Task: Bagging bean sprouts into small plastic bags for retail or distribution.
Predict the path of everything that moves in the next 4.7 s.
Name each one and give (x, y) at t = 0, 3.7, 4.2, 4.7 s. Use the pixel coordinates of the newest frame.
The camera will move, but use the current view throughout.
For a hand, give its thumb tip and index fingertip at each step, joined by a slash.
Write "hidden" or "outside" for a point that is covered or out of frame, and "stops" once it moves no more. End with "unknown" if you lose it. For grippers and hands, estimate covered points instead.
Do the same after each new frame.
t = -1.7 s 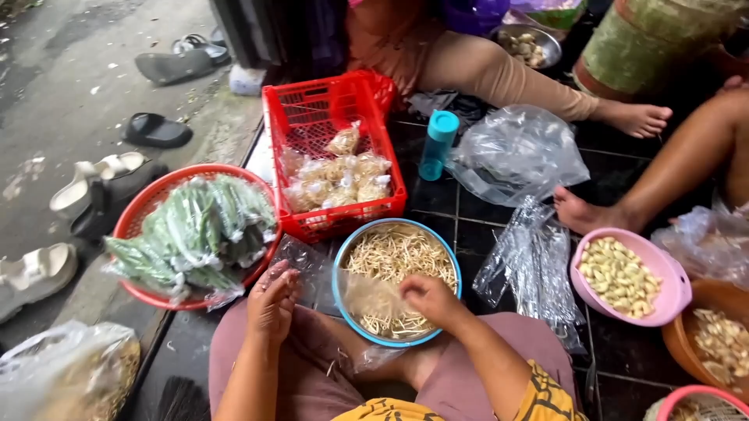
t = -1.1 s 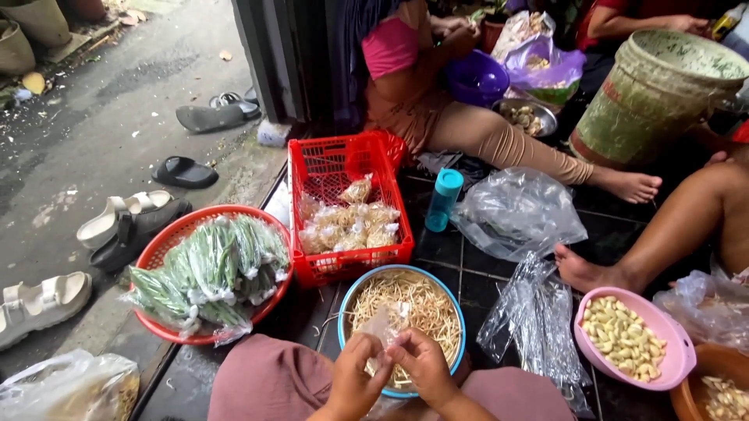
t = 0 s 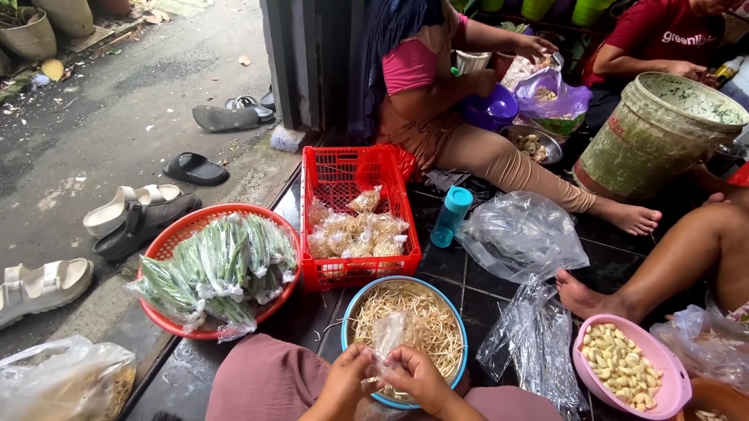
small clear plastic bag: (391, 337) hidden hidden (375, 345)
right hand: (390, 376)/(386, 368) (375, 334)/(371, 338) (364, 337)/(355, 345) (392, 361)/(392, 348)

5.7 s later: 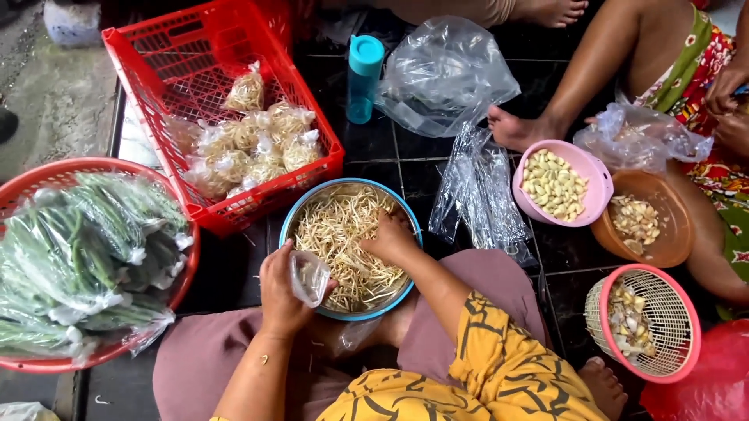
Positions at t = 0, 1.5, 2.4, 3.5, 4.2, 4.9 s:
small clear plastic bag: (309, 277) (333, 265) (329, 258) (336, 259) (331, 263) (337, 261)
left hand: (336, 284)/(286, 240) (341, 286)/(312, 235) (328, 275)/(322, 258) (334, 267)/(335, 258) (341, 275)/(327, 255) (353, 281)/(336, 257)
right hand: (358, 243)/(383, 214) (354, 285)/(342, 250) (349, 270)/(338, 256) (349, 267)/(341, 243) (355, 258)/(344, 244) (350, 262)/(353, 232)

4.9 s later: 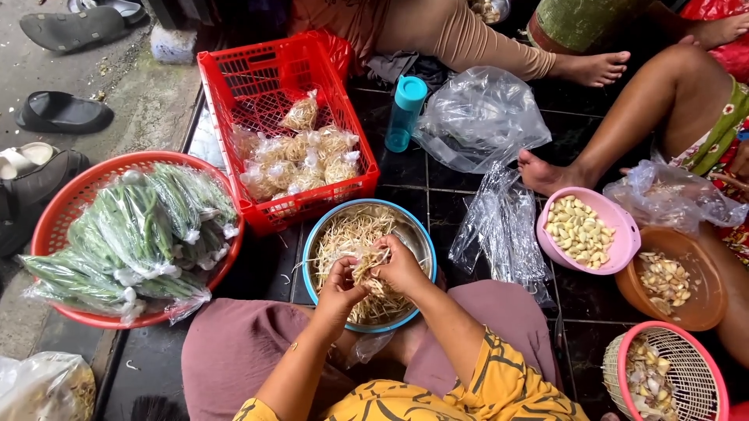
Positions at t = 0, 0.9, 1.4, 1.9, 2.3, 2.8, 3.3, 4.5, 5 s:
small clear plastic bag: (358, 269) (354, 269) (346, 272) (339, 270) (341, 269) (339, 268) (331, 276) (352, 281) (342, 275)
left hand: (371, 288)/(358, 264) (352, 277)/(347, 272) (340, 281)/(328, 268) (329, 272)/(315, 262) (334, 278)/(309, 258) (340, 282)/(312, 254) (316, 275)/(313, 259) (354, 292)/(344, 264) (349, 282)/(329, 258)
right hand: (369, 273)/(376, 245) (367, 276)/(364, 250) (367, 269)/(364, 245) (379, 284)/(364, 261) (383, 260)/(380, 237) (352, 262)/(354, 245) (342, 286)/(339, 269) (350, 279)/(353, 272) (365, 253)/(365, 239)

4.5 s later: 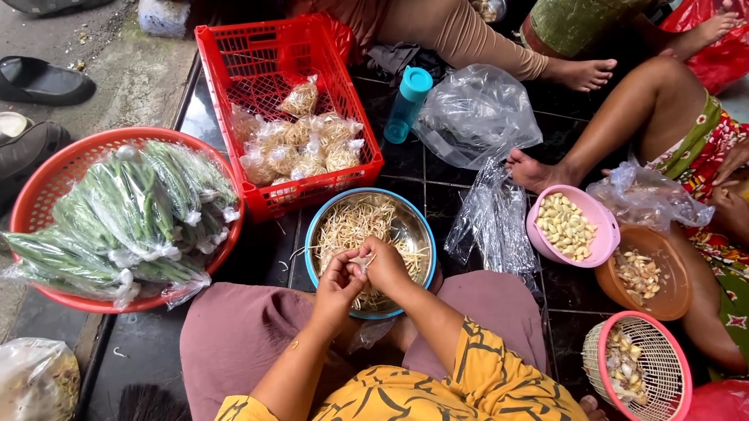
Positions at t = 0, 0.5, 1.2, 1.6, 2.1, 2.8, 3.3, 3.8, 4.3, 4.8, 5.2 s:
small clear plastic bag: (360, 267) (353, 260) (358, 264) (372, 259) (385, 257) (368, 269) (362, 265) (385, 281) (358, 304) (403, 245) (377, 267)
left hand: (365, 277)/(355, 249) (359, 267)/(339, 242) (353, 260)/(335, 237) (358, 259)/(346, 237) (374, 251)/(366, 228) (371, 268)/(364, 239) (347, 259)/(345, 237) (371, 275)/(374, 254) (373, 298)/(378, 281) (372, 285)/(367, 290) (350, 249)/(345, 239)
right hand: (357, 265)/(360, 258) (378, 238)/(377, 225) (371, 250)/(366, 256) (381, 244)/(383, 234) (390, 235)/(391, 223) (374, 241)/(376, 234) (373, 256)/(376, 249) (371, 305)/(359, 245) (342, 310)/(334, 291) (387, 278)/(361, 254) (395, 278)/(396, 288)

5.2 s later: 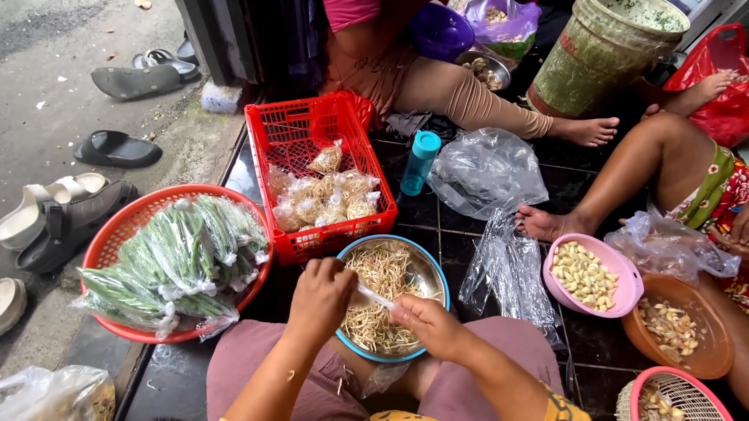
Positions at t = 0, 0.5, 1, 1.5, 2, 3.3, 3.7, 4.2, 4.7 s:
small clear plastic bag: (380, 304) (399, 338) (387, 330) (374, 303) (375, 316) (379, 334) (375, 315) (335, 188) (370, 206)
left hand: (356, 287)/(352, 278) (372, 308)/(377, 307) (375, 315)/(376, 321) (366, 308)/(373, 304) (365, 310)/(368, 306) (371, 306)/(382, 307) (353, 292)/(370, 290) (318, 277)/(314, 263) (326, 274)/(324, 264)
right hand: (397, 315)/(398, 325) (391, 308)/(385, 307) (384, 313)/(385, 311) (368, 320)/(373, 318) (378, 303)/(379, 301) (372, 307)/(376, 309) (361, 284)/(362, 285) (329, 175)/(328, 173) (367, 218)/(364, 211)

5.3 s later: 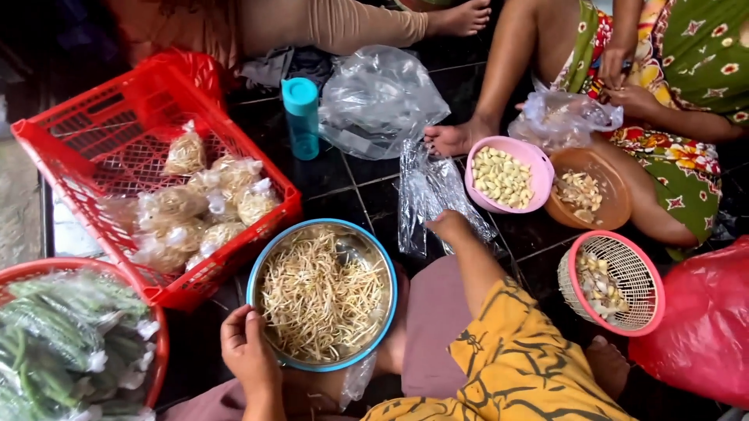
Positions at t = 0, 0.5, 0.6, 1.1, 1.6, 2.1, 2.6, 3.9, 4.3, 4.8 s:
small clear plastic bag: hidden (413, 178) (386, 198) (310, 312) (284, 300) (264, 326) (276, 328) (288, 332) (306, 330) (280, 318)
left hand: (251, 317)/(249, 309) (285, 321)/(274, 307) (297, 325)/(278, 299) (271, 352)/(257, 321) (314, 350)/(272, 329) (313, 344)/(316, 346) (295, 340)/(299, 334) (298, 341)/(296, 331) (310, 342)/(301, 333) (286, 340)/(285, 334)
right hand: (428, 226)/(438, 225) (388, 236)/(386, 232) (364, 270)/(355, 265) (357, 295)/(326, 296) (340, 293)/(332, 294) (331, 327)/(331, 325) (330, 342)/(327, 340) (331, 347)/(323, 338) (332, 318)/(330, 326) (325, 358)/(309, 352)

